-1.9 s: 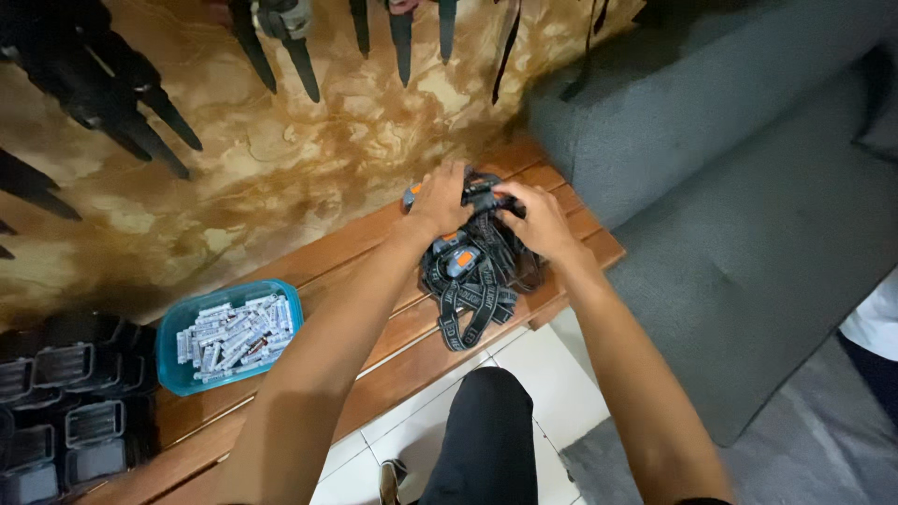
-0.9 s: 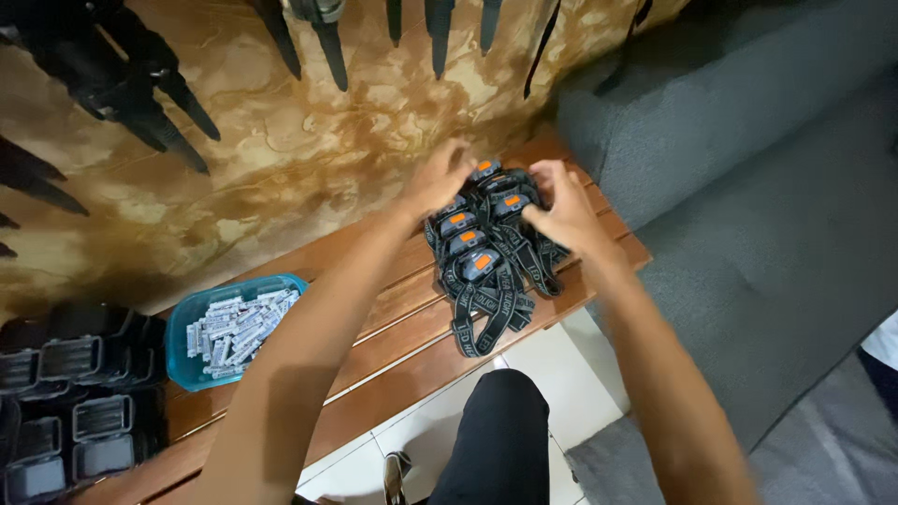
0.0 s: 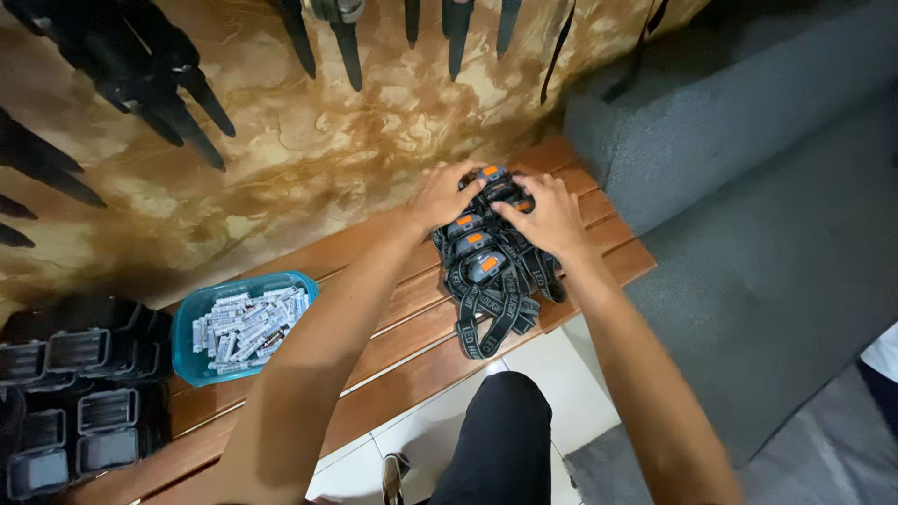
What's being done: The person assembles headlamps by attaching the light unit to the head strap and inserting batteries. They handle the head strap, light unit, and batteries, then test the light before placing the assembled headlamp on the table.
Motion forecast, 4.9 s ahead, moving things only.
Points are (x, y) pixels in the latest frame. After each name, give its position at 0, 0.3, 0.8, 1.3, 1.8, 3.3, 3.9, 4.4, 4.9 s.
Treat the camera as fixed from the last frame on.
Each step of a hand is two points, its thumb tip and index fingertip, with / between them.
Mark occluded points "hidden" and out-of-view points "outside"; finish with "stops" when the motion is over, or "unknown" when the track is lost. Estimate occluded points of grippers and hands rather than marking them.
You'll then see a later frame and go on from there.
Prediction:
left hand: (483, 180)/(487, 166) (485, 185)/(488, 167) (484, 189)/(486, 173) (488, 190)/(484, 168) (488, 184)/(484, 167) (351, 392)/(359, 376) (352, 417)/(359, 414) (208, 473)/(217, 473) (29, 484)/outside
right hand: (498, 209)/(513, 182) (488, 211)/(516, 191) (484, 214)/(516, 188) (517, 207)/(550, 179) (521, 215)/(537, 204) (499, 289)/(507, 279) (395, 352)/(392, 355) (349, 346)/(349, 329) (358, 343)/(359, 329)

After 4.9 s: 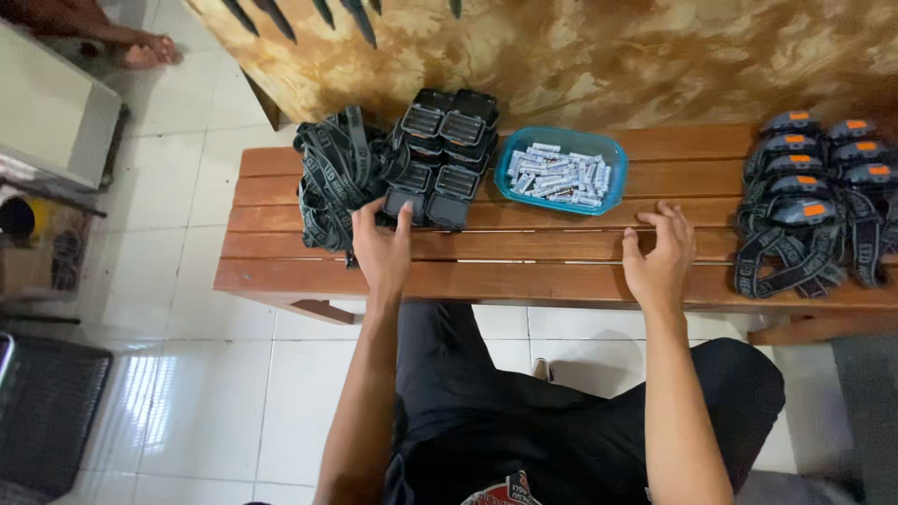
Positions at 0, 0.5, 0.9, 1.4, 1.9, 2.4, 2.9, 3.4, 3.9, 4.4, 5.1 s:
black light unit with hinged battery cover: (407, 194) (394, 197) (513, 244) (577, 266) (591, 259) stops
white AAA battery: hidden hidden hidden hidden hidden hidden hidden hidden hidden (589, 195) (664, 237)
left hand: (406, 207)/(384, 200) (376, 209)/(364, 205) (493, 222)/(500, 195) (581, 253)/(585, 237) (600, 292)/(591, 240) (598, 283)/(582, 248) (587, 270)/(568, 245) (582, 270)/(569, 247) (551, 189)/(550, 181) (590, 205)/(596, 190) (600, 281)/(567, 232)
right hand: (630, 232)/(642, 218) (629, 233)/(640, 222) (630, 234)/(641, 224) (634, 233)/(642, 224) (636, 233)/(644, 226) (636, 233)/(643, 226) (633, 236)/(638, 231) (633, 237)/(638, 232) (634, 236)/(640, 232) (641, 230)/(644, 229) (683, 234)/(680, 229)

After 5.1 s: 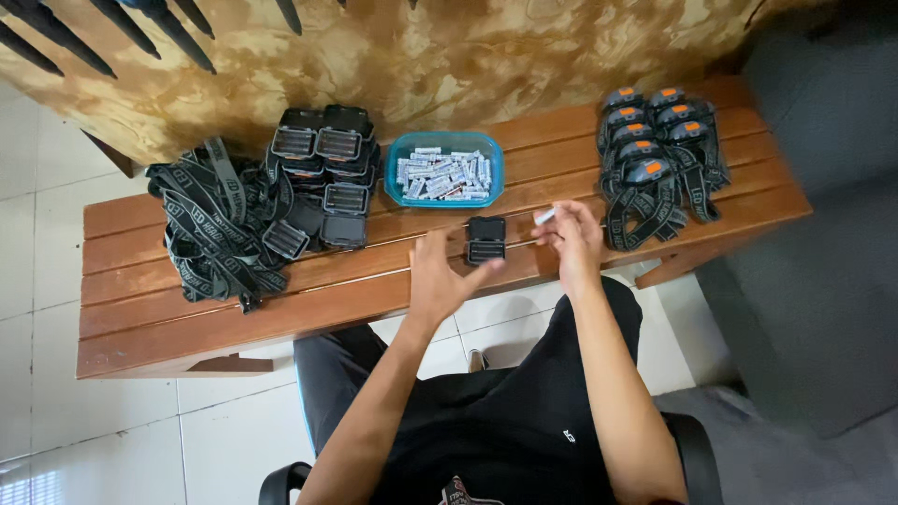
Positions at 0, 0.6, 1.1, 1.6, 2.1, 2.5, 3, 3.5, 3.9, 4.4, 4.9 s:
white AAA battery: (544, 216) (526, 232) (500, 231) (501, 242) (487, 239) (484, 234) stops
white AAA battery: hidden hidden hidden hidden hidden hidden hidden hidden hidden (472, 172) (512, 165)
left hand: (499, 268)/(460, 229) (490, 272)/(469, 229) (484, 268)/(470, 217) (477, 263)/(477, 219) (477, 262)/(475, 216) (478, 261)/(474, 215) (477, 262)/(474, 217) (478, 265)/(471, 216) (482, 267)/(466, 220) (481, 263)/(464, 221) (477, 259)/(465, 217)
right hand: (558, 211)/(555, 207) (515, 243)/(526, 220) (507, 222)/(500, 217) (504, 232)/(513, 228) (488, 234)/(494, 234) (485, 236)/(485, 228) (486, 238)/(487, 228) (497, 230)/(495, 223) (483, 167)/(481, 161) (470, 178)/(478, 173) (522, 172)/(517, 165)

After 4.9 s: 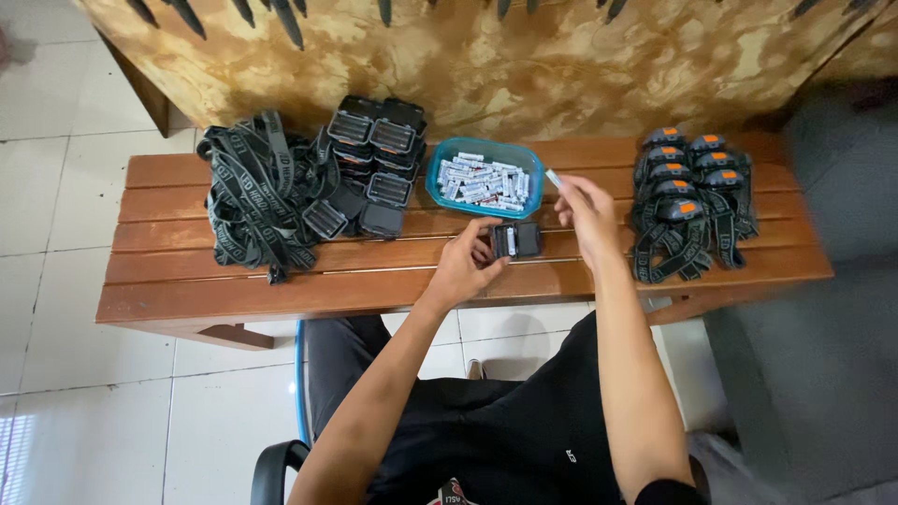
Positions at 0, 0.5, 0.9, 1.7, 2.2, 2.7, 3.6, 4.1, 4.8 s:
white AAA battery: (553, 178) (573, 224) (568, 228) (575, 229) (590, 243) (579, 232) (548, 231) (503, 234) (499, 236)
right hand: (562, 187)/(557, 179) (583, 224)/(586, 213) (579, 220)/(586, 211) (591, 213)/(587, 219) (594, 212)/(584, 218) (576, 223)/(585, 207) (558, 226)/(547, 224) (505, 241)/(504, 236) (499, 252)/(496, 250)

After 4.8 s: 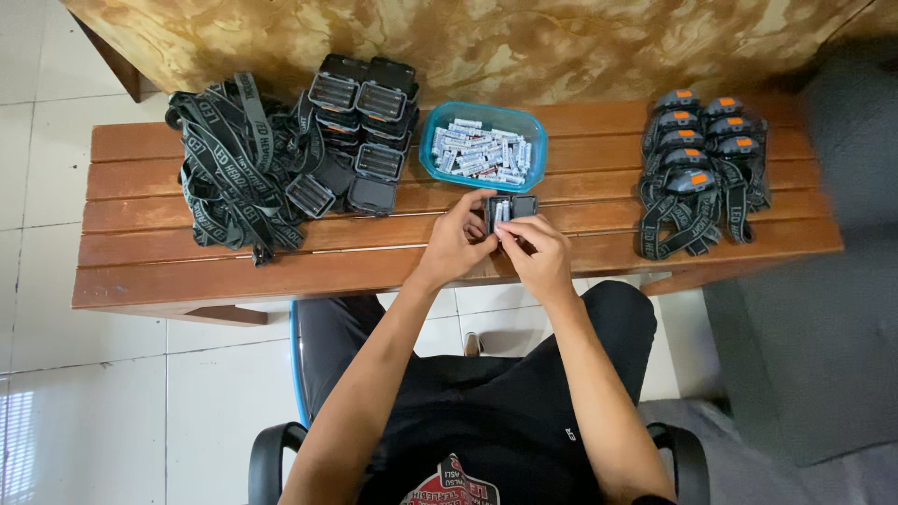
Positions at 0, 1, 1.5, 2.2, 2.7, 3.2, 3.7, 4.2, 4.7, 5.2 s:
black light unit with hinged battery cover: (511, 212) (510, 218) (504, 221) (504, 221) (484, 223) (482, 222) (484, 225) (473, 224) (480, 213) (474, 213)
white AAA battery: (507, 210) (501, 219) (494, 222) (497, 228) (477, 230) (479, 233) (481, 235) (472, 233) (488, 217) (482, 214)
white AAA battery: (498, 213) (494, 220) (488, 225) (491, 232) (471, 234) (474, 238) (478, 241) (470, 240) (493, 223) (489, 215)
white AAA battery: hidden hidden hidden hidden hidden hidden (565, 161) (579, 183) (574, 187) (560, 189)
left hand: (496, 240)/(494, 190) (491, 222)/(489, 193) (499, 233)/(492, 209) (505, 234)/(500, 213) (490, 223)/(475, 216) (489, 225)/(474, 216) (482, 203)/(473, 220) (462, 202)/(468, 218) (469, 211)/(460, 201) (475, 226)/(473, 195)
right hand: (499, 230)/(496, 229) (511, 229)/(525, 199) (512, 238)/(520, 226) (512, 230)/(519, 223) (530, 178)/(536, 172) (514, 160)/(525, 155) (563, 165)/(567, 158) (578, 187)/(587, 166) (566, 187)/(571, 173) (566, 187)/(559, 178)

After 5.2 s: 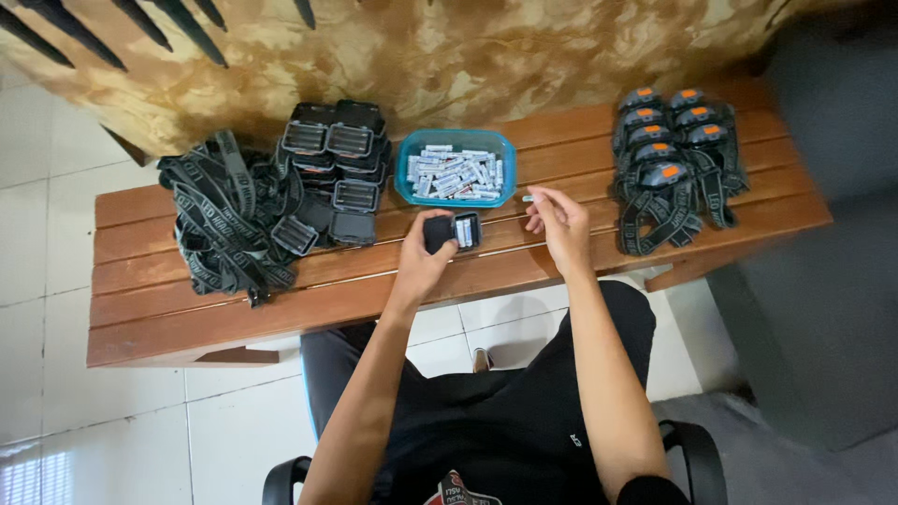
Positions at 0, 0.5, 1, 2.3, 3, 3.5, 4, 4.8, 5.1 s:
black light unit with hinged battery cover: (452, 231) (454, 230) (457, 237) (460, 242) (464, 243) (474, 239) (476, 243) stops
white AAA battery: (532, 198) (489, 236) (479, 236) (483, 241) (487, 241) (489, 234) hidden hidden hidden
left hand: (455, 243)/(449, 215) (466, 235)/(452, 210) (466, 243)/(460, 240) (470, 247)/(466, 229) (469, 248)/(466, 226) (464, 237)/(465, 224) (480, 251)/(470, 227) (473, 241)/(472, 222) (474, 244)/(468, 224)
right hand: (537, 195)/(530, 188) (490, 245)/(484, 232) (477, 255)/(472, 239) (481, 259)/(483, 233) (481, 257)/(485, 225) (493, 246)/(495, 220) (472, 255)/(475, 226) (478, 256)/(485, 237) (471, 265)/(482, 228)

